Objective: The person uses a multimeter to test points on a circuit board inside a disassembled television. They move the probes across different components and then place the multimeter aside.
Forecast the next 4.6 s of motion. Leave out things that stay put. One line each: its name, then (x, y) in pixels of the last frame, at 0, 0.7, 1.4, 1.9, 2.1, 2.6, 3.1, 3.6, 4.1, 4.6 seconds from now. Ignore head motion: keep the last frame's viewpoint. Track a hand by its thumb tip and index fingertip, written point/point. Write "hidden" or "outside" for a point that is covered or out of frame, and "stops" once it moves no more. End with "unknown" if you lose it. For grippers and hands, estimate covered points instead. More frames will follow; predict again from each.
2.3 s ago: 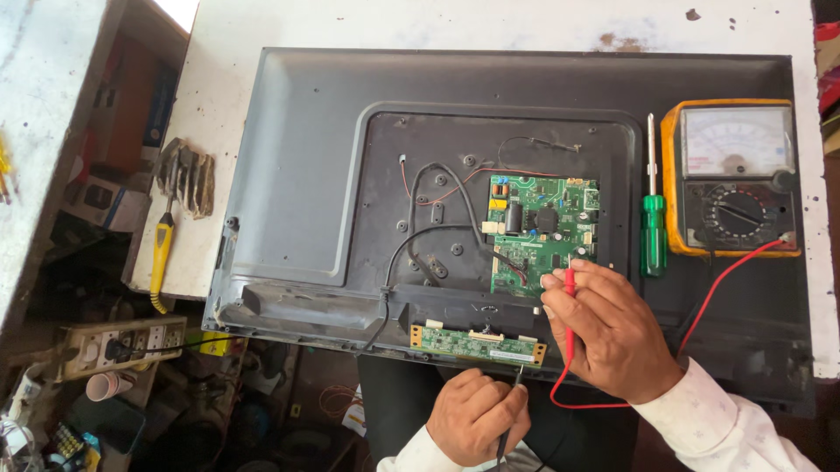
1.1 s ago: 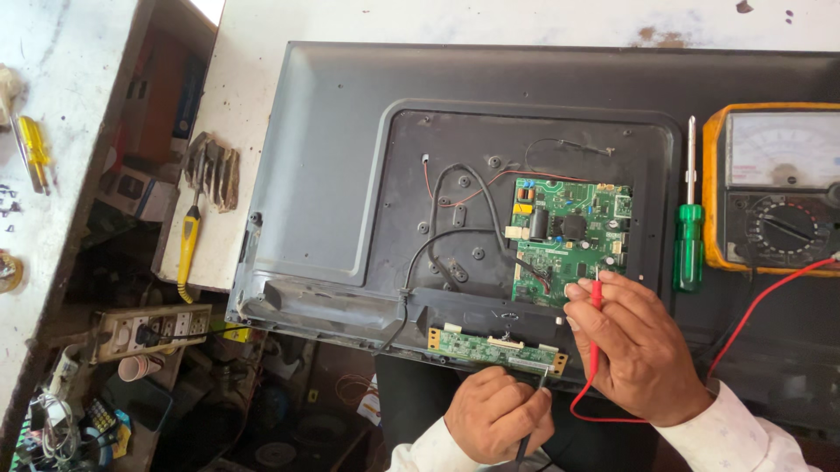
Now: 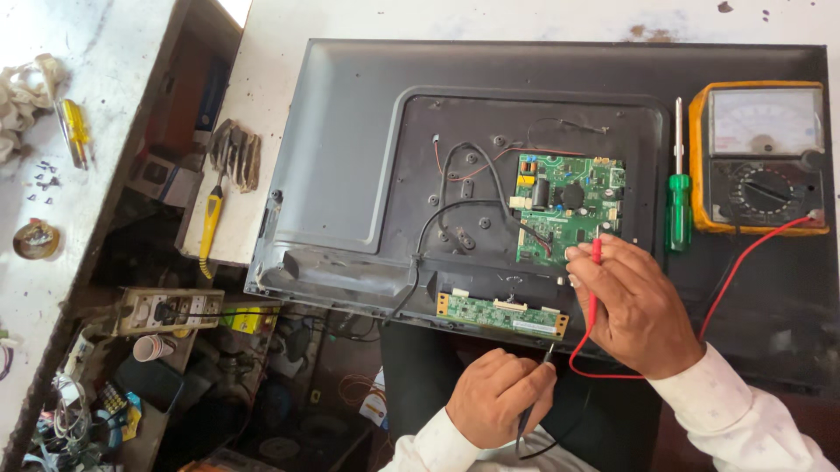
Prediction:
red multimeter probe: (595, 273) (567, 322) (576, 302) (579, 295) (581, 293) (582, 290) (578, 286) (605, 296) (704, 310) (701, 312)
black multimeter probe: (533, 396) (505, 467) (513, 441) (517, 432) (519, 429) (519, 425) (515, 417) (492, 399) (527, 345) (612, 320)
left hand: (548, 385)/(553, 369) (520, 449)/(523, 439) (528, 428)/(531, 413) (532, 418)/(536, 407) (534, 416)/(537, 404) (535, 411)/(538, 401) (533, 403)/(533, 389) (527, 404)/(514, 363) (553, 332)/(548, 308) (616, 323)/(617, 326)
right hand: (573, 279)/(571, 259) (544, 328)/(543, 309) (554, 309)/(554, 290) (556, 303)/(556, 284) (561, 300)/(561, 280) (562, 297)/(562, 275) (558, 294)/(557, 274) (577, 294)/(571, 273) (695, 301)/(687, 283) (697, 299)/(683, 297)

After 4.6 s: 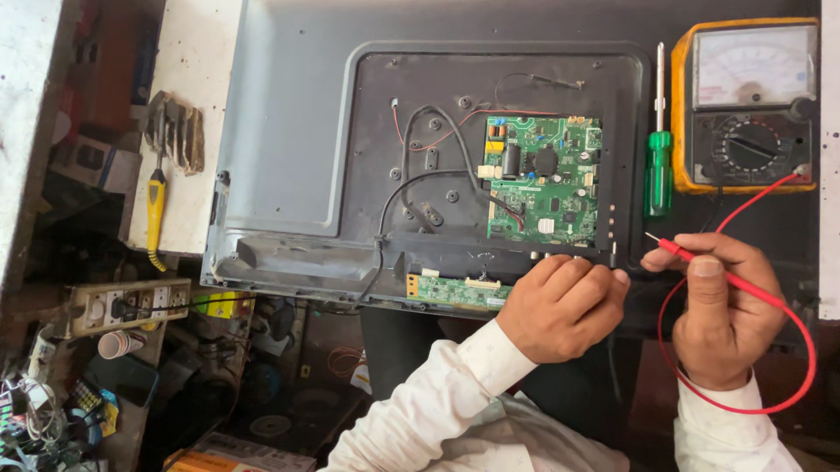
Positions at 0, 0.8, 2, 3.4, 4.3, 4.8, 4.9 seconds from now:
red multimeter probe: (709, 267) (685, 179) (615, 111) (610, 122) (598, 151) stops
left hand: (616, 285)/(617, 288) (619, 273)/(609, 284) (621, 273)/(612, 278) (621, 266)/(614, 271) (623, 266)/(607, 273) stops
right hand: (706, 254)/(688, 253) (675, 172)/(679, 176) (602, 107)/(602, 105) (598, 108)/(598, 119) (581, 147)/(586, 143) stops

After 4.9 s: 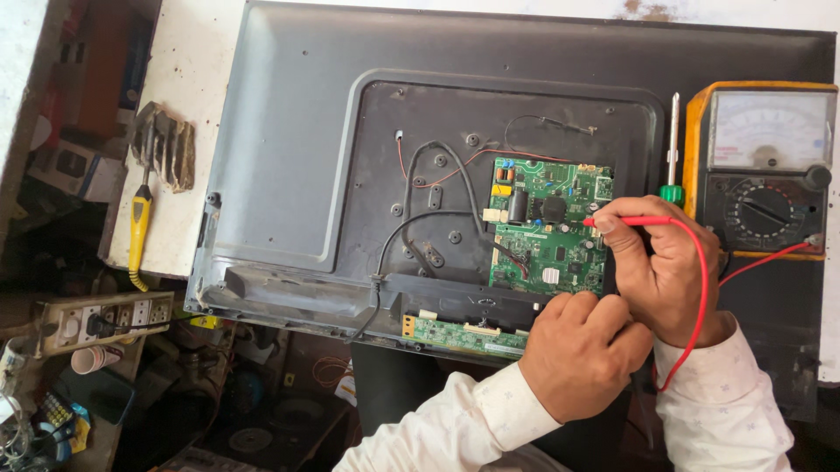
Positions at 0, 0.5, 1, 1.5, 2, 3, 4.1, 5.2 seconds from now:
red multimeter probe: (618, 222) (633, 205) (632, 202) (633, 220) (621, 233) (599, 243) (585, 235) (580, 234)
right hand: (602, 213)/(605, 212) (618, 197)/(621, 193) (615, 195)/(618, 189) (624, 210)/(621, 214) (609, 223)/(611, 226) (596, 245)/(600, 231) (575, 240)/(578, 226) (572, 239)/(574, 225)

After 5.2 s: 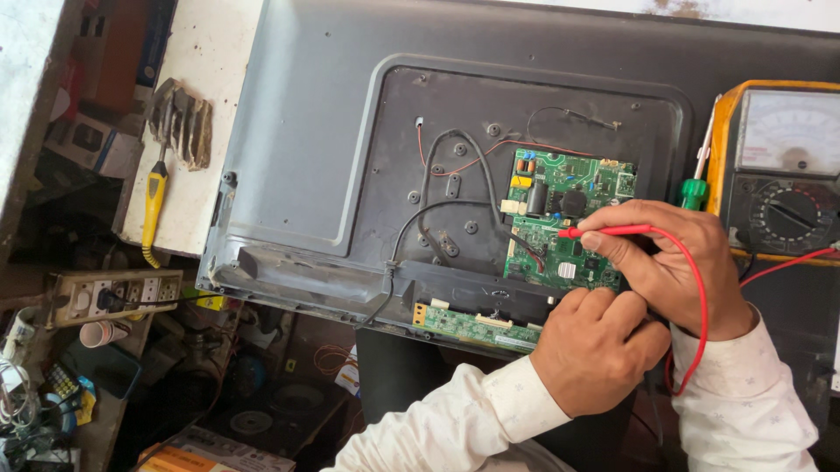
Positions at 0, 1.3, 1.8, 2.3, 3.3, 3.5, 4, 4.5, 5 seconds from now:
red multimeter probe: (597, 232) (577, 213) (576, 214) (575, 212) (582, 212) (583, 213) (586, 219) (590, 216) (581, 220)
right hand: (589, 237)/(591, 224) (567, 220)/(570, 211) (566, 219)/(568, 211) (565, 219)/(568, 213) (574, 214)/(575, 211) (574, 216)/(574, 210) (577, 221)/(577, 211) (587, 218)/(577, 207) (576, 227)/(568, 211)

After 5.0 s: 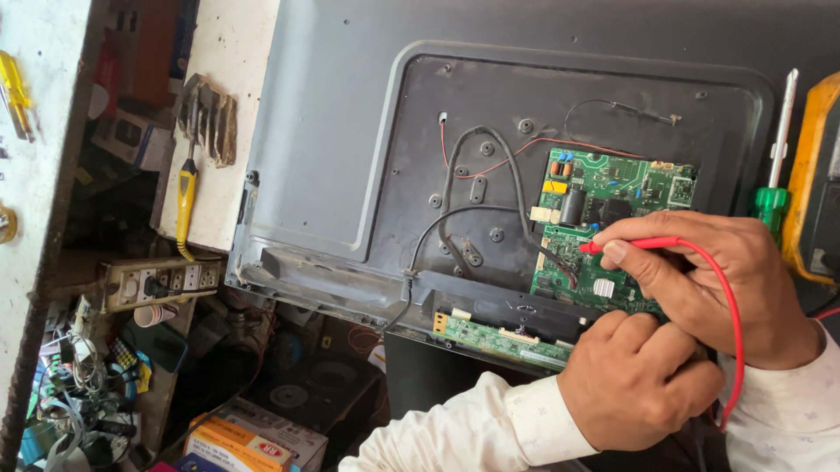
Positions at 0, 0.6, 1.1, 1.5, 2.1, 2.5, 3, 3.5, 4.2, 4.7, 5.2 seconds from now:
red multimeter probe: (622, 245) (623, 245) (626, 247) (642, 232) (635, 235) (629, 234) stops
right hand: (615, 253)/(607, 233) (613, 254)/(609, 234) (625, 252)/(618, 235) (633, 232)/(626, 229) (624, 236)/(620, 231) (619, 235)/(616, 228) (616, 233)/(617, 229) (617, 232)/(617, 228) (627, 232)/(617, 232) stops

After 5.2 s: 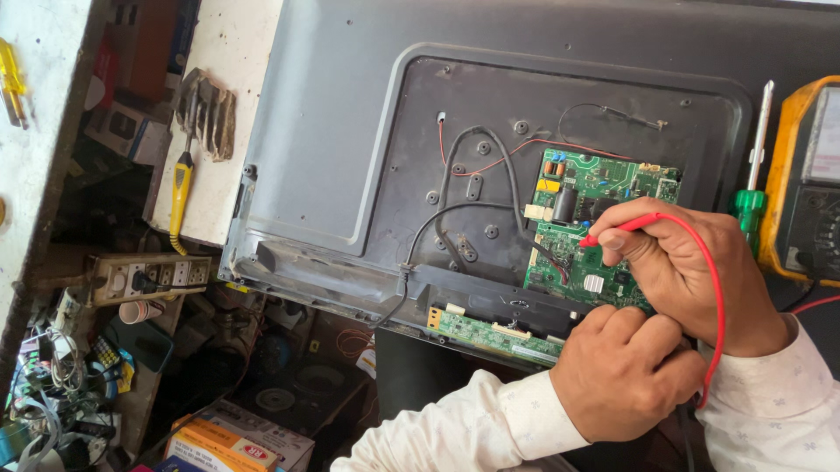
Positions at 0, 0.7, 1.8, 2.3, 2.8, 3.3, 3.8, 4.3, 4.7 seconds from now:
red multimeter probe: (614, 231) (615, 231) (613, 232) (613, 232) (612, 234) (600, 243) stops
right hand: (612, 231)/(601, 226) (614, 231)/(604, 228) (611, 231)/(602, 228) (611, 230)/(603, 226) (609, 234)/(601, 227) (591, 253)/(582, 233) (588, 254)/(581, 234) (588, 252)/(580, 234) (602, 254)/(586, 235)

